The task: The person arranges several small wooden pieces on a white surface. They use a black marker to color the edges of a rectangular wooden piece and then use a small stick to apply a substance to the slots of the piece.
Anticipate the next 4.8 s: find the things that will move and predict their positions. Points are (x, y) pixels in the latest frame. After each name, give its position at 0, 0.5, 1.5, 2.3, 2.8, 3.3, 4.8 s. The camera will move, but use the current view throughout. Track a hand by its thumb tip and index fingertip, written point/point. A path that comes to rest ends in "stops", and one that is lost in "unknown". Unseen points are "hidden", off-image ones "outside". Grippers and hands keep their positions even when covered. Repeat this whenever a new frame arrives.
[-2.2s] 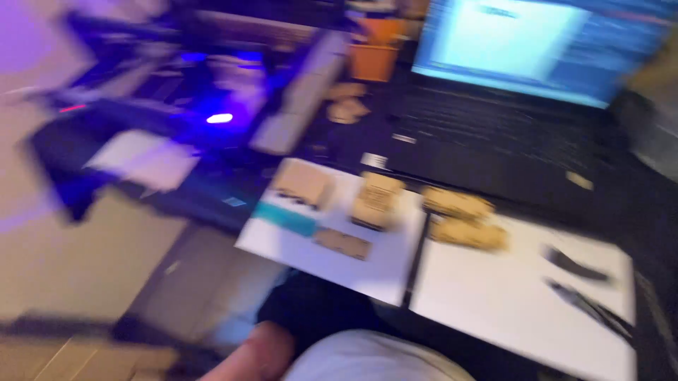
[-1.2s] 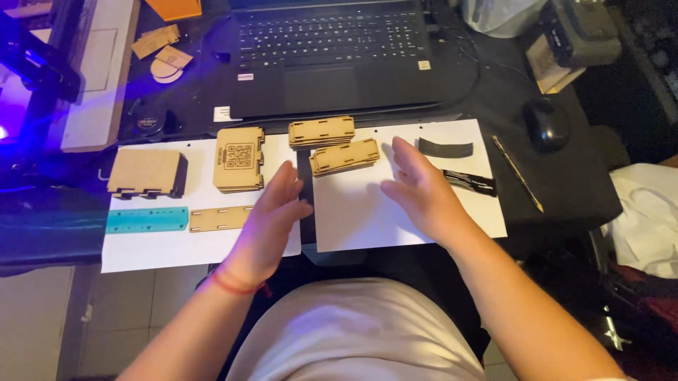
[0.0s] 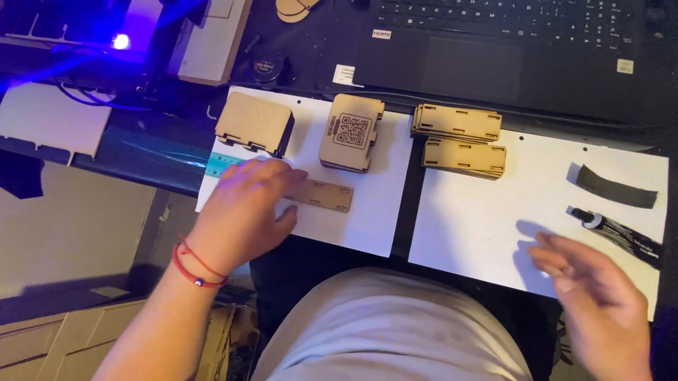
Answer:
slotted wooden strip: (320, 195) (341, 205) (529, 298) (559, 331) (597, 344) (582, 306) (470, 216)
left hand: (289, 211)/(304, 180) (318, 221)/(323, 204) (514, 315)/(522, 309) (536, 336)/(529, 342) (580, 345)/(568, 343) (540, 304)/(532, 299) (331, 174)/(362, 122)
right hand: (554, 280)/(554, 242) (505, 332)/(494, 300) (556, 319)/(552, 269) (587, 348)/(590, 302) (650, 373)/(643, 326) (662, 379)/(671, 362) (489, 240)/(478, 232)

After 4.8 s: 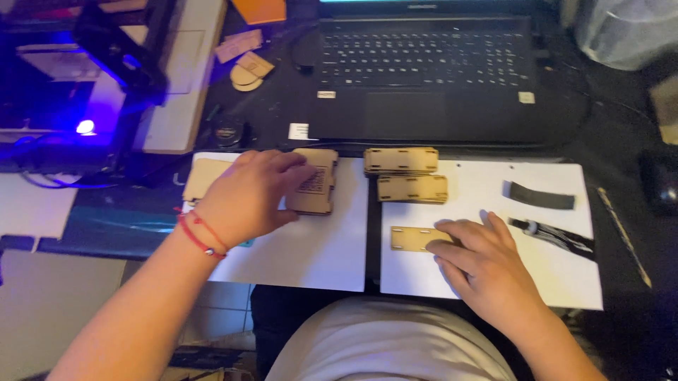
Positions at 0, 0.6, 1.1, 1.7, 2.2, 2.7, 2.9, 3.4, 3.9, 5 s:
slotted wooden strip: (421, 239) (429, 242) (447, 252) (447, 252) (447, 252) (437, 243) (438, 252) (427, 241) stops
slotted wooden strip: (412, 187) (412, 187) (412, 187) (412, 187) (412, 187) (412, 187) (412, 187) (420, 187) (418, 190) (523, 271)
tabbed wooden panel with QR code: (312, 179) (317, 167) (454, 291) (464, 255) (498, 212) (555, 181) (492, 207) (522, 214) (494, 173) (492, 174)
left hand: (293, 221)/(314, 171) (292, 184)/(304, 168) (423, 316)/(461, 290) (434, 253)/(446, 239) (411, 239)/(419, 220) (411, 251)/(415, 236) (413, 256)/(417, 244) (399, 205)/(401, 193) (392, 207)/(395, 198) (478, 281)/(500, 261)
right hand: (441, 258)/(430, 253) (462, 267)/(455, 249) (447, 323)/(456, 279) (493, 269)/(493, 254) (536, 227)/(538, 209) (587, 201)/(597, 179) (526, 217)/(531, 200) (560, 226)/(563, 211) (531, 184)/(530, 161) (550, 291)/(573, 253)

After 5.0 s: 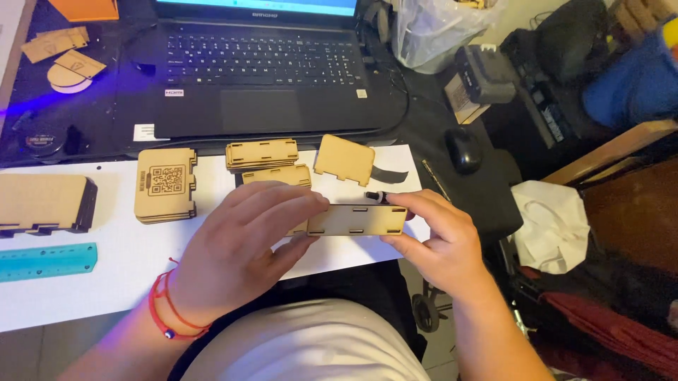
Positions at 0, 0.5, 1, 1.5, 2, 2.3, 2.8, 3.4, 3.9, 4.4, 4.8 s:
slotted wooden strip: (356, 220) (367, 233) (359, 226) (311, 216) (297, 223) (297, 223) (299, 205) (286, 195) stops
black glue tube: (388, 198) (388, 198) (388, 198) (388, 198) (388, 198) (388, 198) (388, 198) (388, 198) (392, 207) (355, 281) (357, 293)
small black tube cap: (371, 195) (371, 195) (371, 195) (371, 195) (371, 195) (371, 195) hidden hidden (367, 204) (315, 284) (316, 307)
left hand: (314, 231)/(322, 206) (317, 243)/(301, 258) (304, 230)/(296, 256) (271, 237)/(279, 213) (261, 243)/(272, 214) (262, 241)/(271, 212) (261, 211)/(268, 203) (253, 200)/(251, 193) (267, 238)/(266, 226) (320, 291)/(305, 282) (324, 314)/(302, 316)
right hand: (382, 235)/(390, 199) (417, 240)/(409, 254) (406, 229)/(397, 221) (349, 229)/(347, 208) (327, 235)/(320, 214) (328, 232)/(320, 213) (333, 209)/(323, 197) (325, 198)/(321, 178) (394, 216)/(397, 197) (376, 299)/(363, 270) (350, 294)/(336, 291)

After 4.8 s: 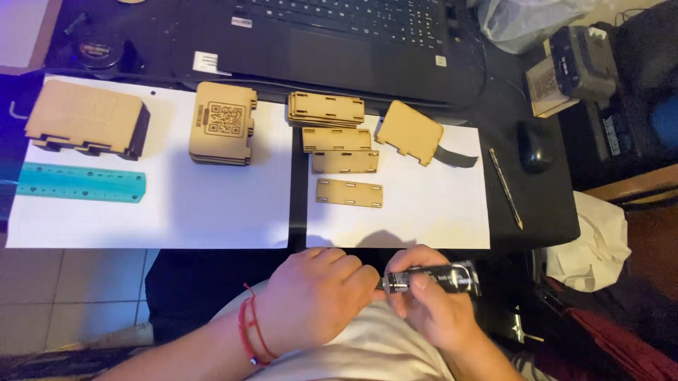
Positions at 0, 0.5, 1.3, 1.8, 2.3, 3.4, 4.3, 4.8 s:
black glue tube: (430, 279) (408, 241) (429, 184) (401, 187) (405, 182) (401, 178) (404, 193) (407, 181)
small black tube cap: (379, 284) (341, 240) (279, 178) (273, 176) stops
left hand: (386, 293)/(359, 289) (348, 252)/(344, 233) (285, 188)/(276, 179) (334, 232)/(330, 201) stops
right hand: (417, 277)/(396, 270) (389, 252)/(379, 224) (420, 182)/(411, 173) (382, 184)/(383, 177) (388, 181)/(384, 177) (383, 179)/(381, 176) (388, 191)/(386, 183) (391, 181)/(390, 177)

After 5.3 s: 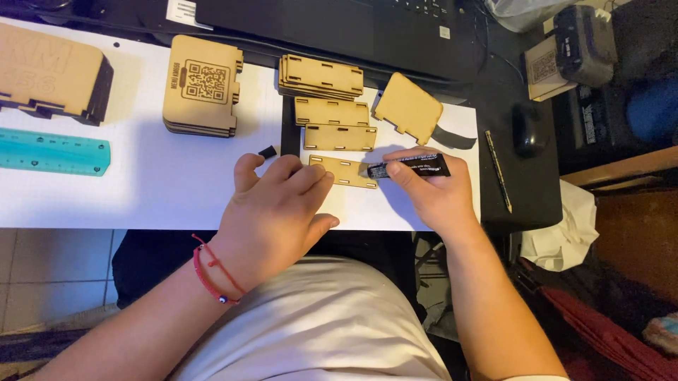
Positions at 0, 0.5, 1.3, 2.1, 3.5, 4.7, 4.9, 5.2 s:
slotted wooden strip: (343, 173) (344, 172) (343, 173) (343, 172) (362, 177) (356, 175) stops
black glue tube: (409, 167) (406, 160) (409, 163) (411, 164) (429, 181) (389, 186) (397, 186) (390, 184)
left hand: (331, 215)/(326, 183) (329, 216)/(325, 184) (329, 218)/(323, 184) (328, 217)/(323, 183) (339, 201)/(327, 192) (333, 197)/(331, 176) stops
right hand: (391, 164)/(390, 159) (387, 157)/(385, 153) (392, 160)/(391, 158) (393, 160)/(394, 159) (432, 172)/(415, 175) (387, 178)/(380, 173) (390, 178)/(384, 174) (386, 175)/(379, 172)

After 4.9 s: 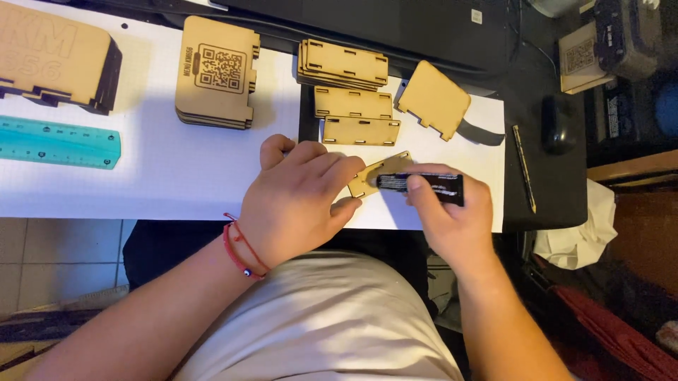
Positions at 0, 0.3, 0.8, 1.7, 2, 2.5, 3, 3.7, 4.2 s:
black glue tube: (421, 185) (413, 182) (430, 184) (417, 184) (415, 182) (428, 192) (426, 195) (425, 198) (452, 181)
right hand: (414, 176)/(406, 172) (410, 173)/(401, 169) (426, 173)/(418, 173) (408, 178)/(402, 176) (405, 177)/(399, 174) (424, 185)/(414, 183) (420, 187)/(411, 184) (420, 189)/(413, 186) (448, 173)/(441, 172)

